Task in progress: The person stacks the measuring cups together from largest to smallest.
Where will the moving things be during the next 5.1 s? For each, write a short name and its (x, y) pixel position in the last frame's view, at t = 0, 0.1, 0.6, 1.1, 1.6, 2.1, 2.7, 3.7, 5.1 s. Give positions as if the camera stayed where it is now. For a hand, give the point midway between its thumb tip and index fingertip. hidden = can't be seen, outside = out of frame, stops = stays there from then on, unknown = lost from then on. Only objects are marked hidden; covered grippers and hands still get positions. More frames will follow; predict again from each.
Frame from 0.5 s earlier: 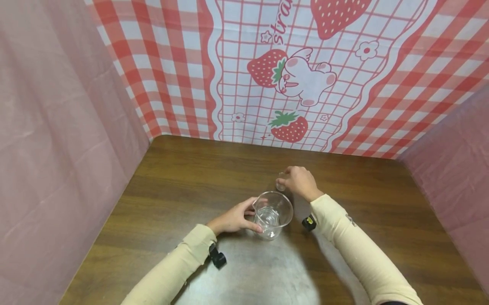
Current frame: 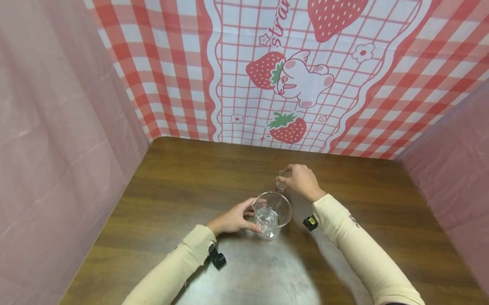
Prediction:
small clear glass measuring cup: (283, 180) (283, 179) (284, 177) (287, 174) (289, 173) (290, 173) (287, 181) (287, 177) (279, 181)

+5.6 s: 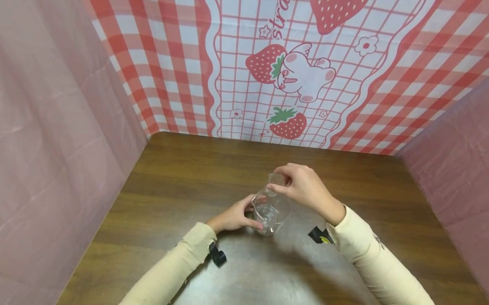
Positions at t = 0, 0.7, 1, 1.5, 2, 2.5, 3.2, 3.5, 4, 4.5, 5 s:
small clear glass measuring cup: (275, 184) (270, 193) (268, 198) (267, 204) (266, 207) (266, 209) stops
right hand: (275, 181) (269, 191) (268, 195) (267, 203) (265, 205) stops

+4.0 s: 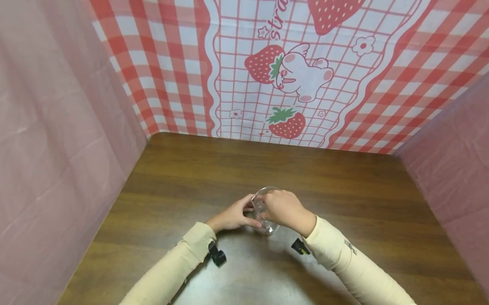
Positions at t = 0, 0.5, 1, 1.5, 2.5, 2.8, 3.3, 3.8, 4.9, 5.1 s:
right hand: (263, 209) (263, 208) (262, 207) (263, 205) (263, 205) (266, 202) (272, 195) (276, 190) (283, 185) (283, 185)

